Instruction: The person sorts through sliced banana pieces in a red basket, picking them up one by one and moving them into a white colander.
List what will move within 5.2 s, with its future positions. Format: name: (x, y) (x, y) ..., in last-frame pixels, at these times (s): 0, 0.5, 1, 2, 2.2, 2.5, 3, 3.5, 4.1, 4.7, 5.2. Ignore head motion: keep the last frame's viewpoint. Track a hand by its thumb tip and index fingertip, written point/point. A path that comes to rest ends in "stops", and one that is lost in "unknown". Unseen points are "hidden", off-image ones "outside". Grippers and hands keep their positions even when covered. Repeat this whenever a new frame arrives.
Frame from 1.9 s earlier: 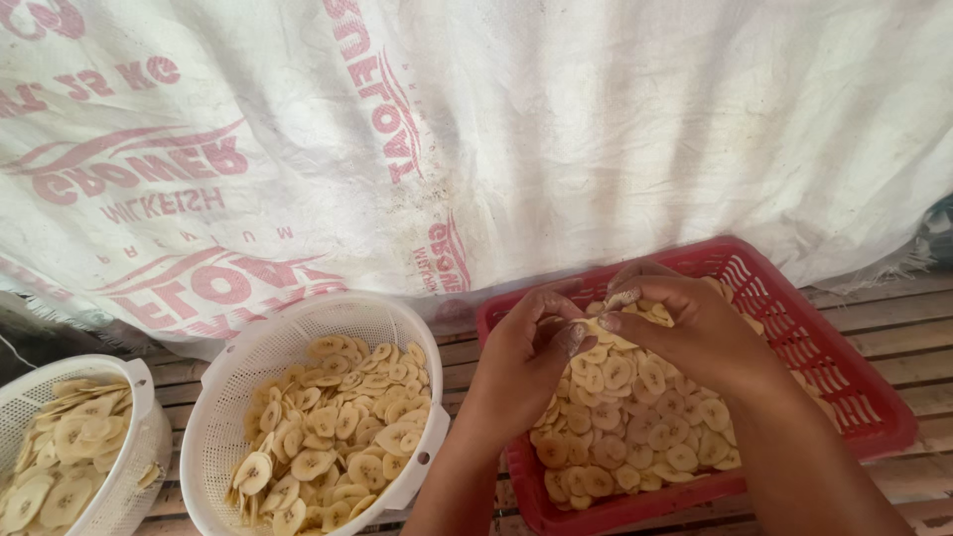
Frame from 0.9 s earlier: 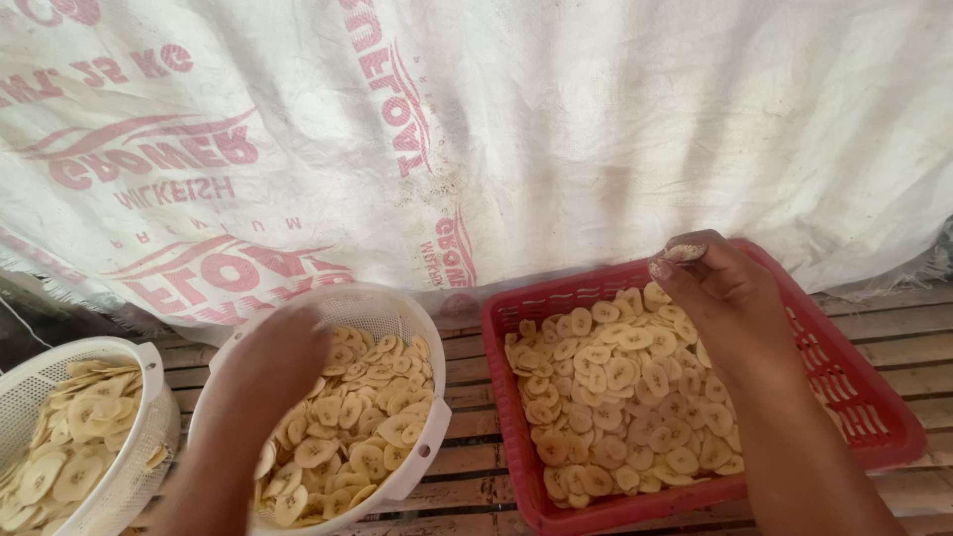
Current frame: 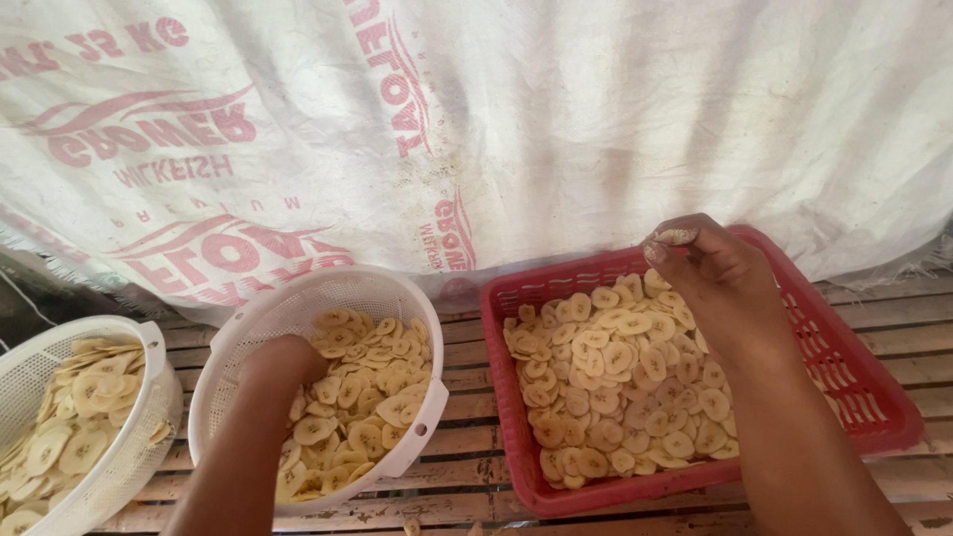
small bunch of banana slices: hidden hidden hidden (344, 319) (387, 279) (558, 320) (540, 280) (571, 279) (576, 272) (559, 272) (577, 275)
left hand: (313, 366)/(296, 363) (297, 369)/(290, 361) (290, 365)/(295, 336) (339, 325)/(351, 311) (373, 279)/(394, 283) (561, 313)/(575, 306) (481, 256)/(557, 256) (508, 265)/(586, 266) (565, 290)/(586, 258) (548, 277)/(563, 262) (585, 308)/(590, 270)
right hand: (650, 253)/(648, 248) (653, 251)/(652, 245) (651, 253)/(648, 250) (651, 256)/(649, 250) (618, 277)/(616, 269) (588, 309)/(573, 275) (607, 295)/(602, 280) (579, 307)/(568, 293) (587, 302)/(581, 269) (634, 273)/(626, 265) (595, 286)/(593, 260)

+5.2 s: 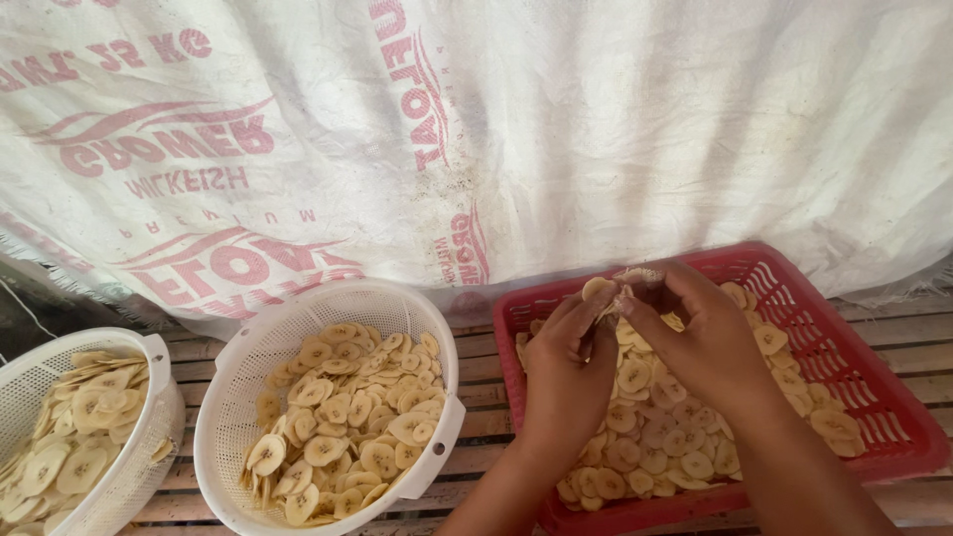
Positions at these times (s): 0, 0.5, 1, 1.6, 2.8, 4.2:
small bunch of banana slices: (600, 292) (569, 284) (585, 296) (592, 301) (578, 290) hidden
left hand: (610, 326)/(614, 287) (552, 288)/(571, 280) (579, 295)/(599, 284) (592, 309)/(595, 304) (566, 307)/(562, 259) (535, 313)/(523, 293)
right hand: (620, 303)/(616, 276) (643, 292)/(638, 278) (611, 317)/(604, 285) (630, 308)/(624, 291) (675, 290)/(678, 271) (666, 275)/(659, 263)

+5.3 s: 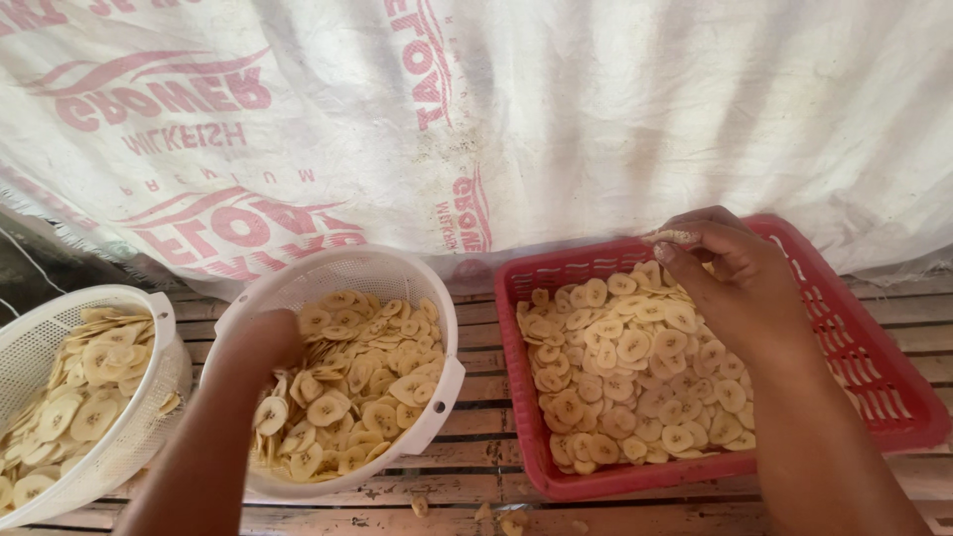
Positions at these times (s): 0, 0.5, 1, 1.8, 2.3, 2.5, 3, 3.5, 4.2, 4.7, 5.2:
large bunch of banana slices: hidden (275, 294) (537, 269) (548, 260) (558, 263) (581, 276) (566, 266) (565, 269) (565, 264) (551, 257) (565, 254)
left hand: (301, 352)/(296, 349) (272, 287)/(291, 272) (530, 265)/(537, 240) (554, 261)/(558, 225) (566, 275)/(564, 231) (587, 279)/(591, 242) (567, 284)/(581, 242) (583, 283)/(592, 253) (580, 289)/(586, 248) (558, 266)/(555, 230) (573, 270)/(575, 228)
right hand: (663, 253)/(656, 245) (643, 260)/(635, 254) (611, 293)/(600, 227) (698, 229)/(683, 203) (669, 253)/(670, 232) (639, 264)/(630, 241) (615, 294)/(609, 261) (607, 301)/(596, 253) (606, 300)/(596, 266) (643, 258)/(641, 242) (615, 281)/(607, 264)

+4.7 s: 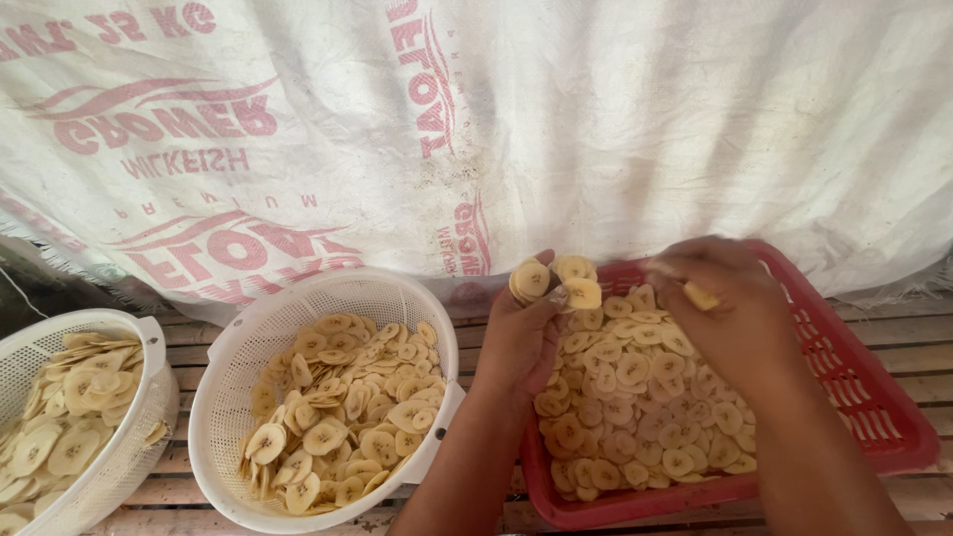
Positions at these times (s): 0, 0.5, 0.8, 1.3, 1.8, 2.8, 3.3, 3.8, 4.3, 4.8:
large bunch of banana slices: (554, 281) (571, 279) (570, 278) (571, 285) (576, 290) (585, 297) (571, 288) stops
left hand: (562, 291)/(557, 256) (580, 295)/(578, 254) (572, 305)/(572, 250) (589, 303)/(588, 261) (593, 303)/(594, 274) (603, 306)/(604, 276) (582, 299)/(582, 269) (585, 302)/(588, 275) stops
right hand: (647, 284)/(645, 269) (621, 307)/(612, 290) (683, 263)/(672, 243) (612, 312)/(609, 282) (630, 296)/(627, 271) (630, 290)/(620, 262) (656, 283)/(654, 255) (669, 264)/(663, 246) (628, 317)/(614, 293) (624, 327)/(607, 284)

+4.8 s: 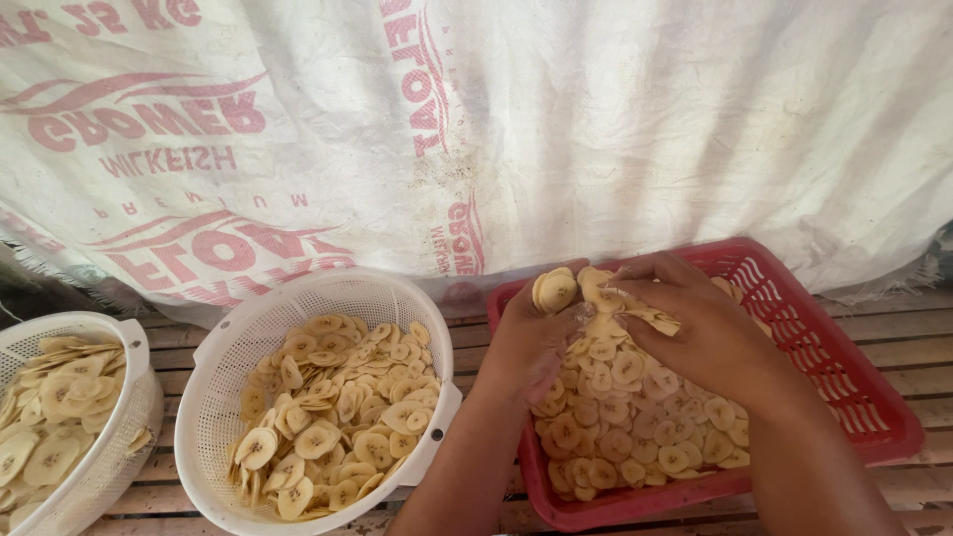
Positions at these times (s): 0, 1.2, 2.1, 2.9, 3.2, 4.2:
left hand: (590, 305)/(590, 272) (598, 302)/(595, 273) (587, 311)/(586, 260) (573, 306)/(567, 247) (579, 309)/(570, 247) (586, 291)/(579, 255)
right hand: (623, 325)/(605, 283) (614, 308)/(610, 279) (606, 311)/(620, 285) (629, 295)/(636, 291) (642, 287)/(645, 283) (619, 302)/(611, 274)

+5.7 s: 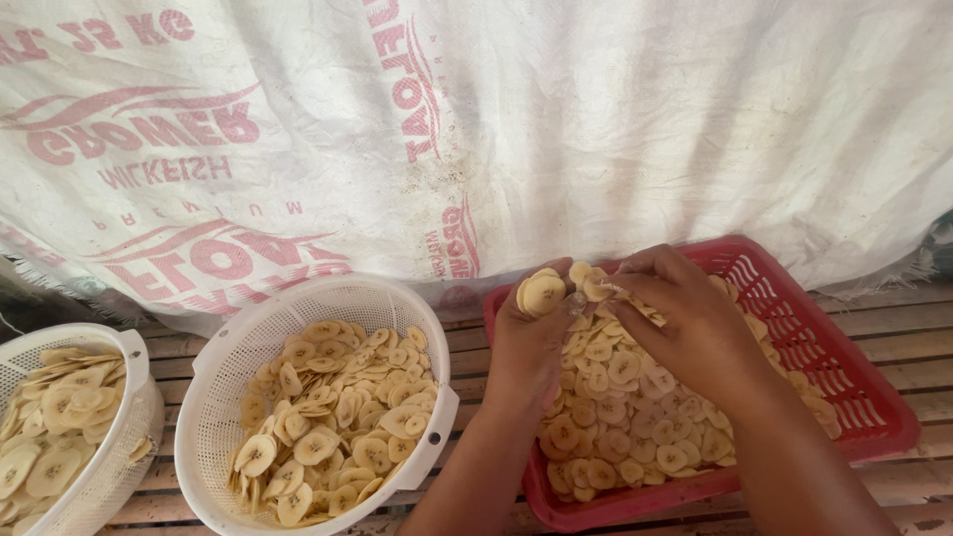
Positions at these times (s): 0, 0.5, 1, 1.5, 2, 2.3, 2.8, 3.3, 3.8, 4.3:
large bunch of banana slices: (557, 289) (566, 303) (566, 302) (568, 304) (567, 306) (569, 307) (560, 304) (556, 300) (557, 296) (585, 308)
left hand: (578, 297)/(571, 265) (593, 307)/(592, 277) (586, 299)/(589, 290) (594, 307)/(594, 289) (596, 309)/(593, 286) (599, 311)/(597, 284) (578, 308)/(578, 281) (575, 320)/(576, 270) (535, 276)/(568, 253) (563, 284)/(589, 263)
right hand: (608, 311)/(604, 282) (630, 290)/(631, 276) (664, 266)/(664, 252) (619, 302)/(614, 271) (657, 275)/(657, 266) (630, 288)/(631, 283) (677, 262)/(675, 250) (623, 314)/(611, 288) (594, 337)/(592, 295) (609, 334)/(585, 298)

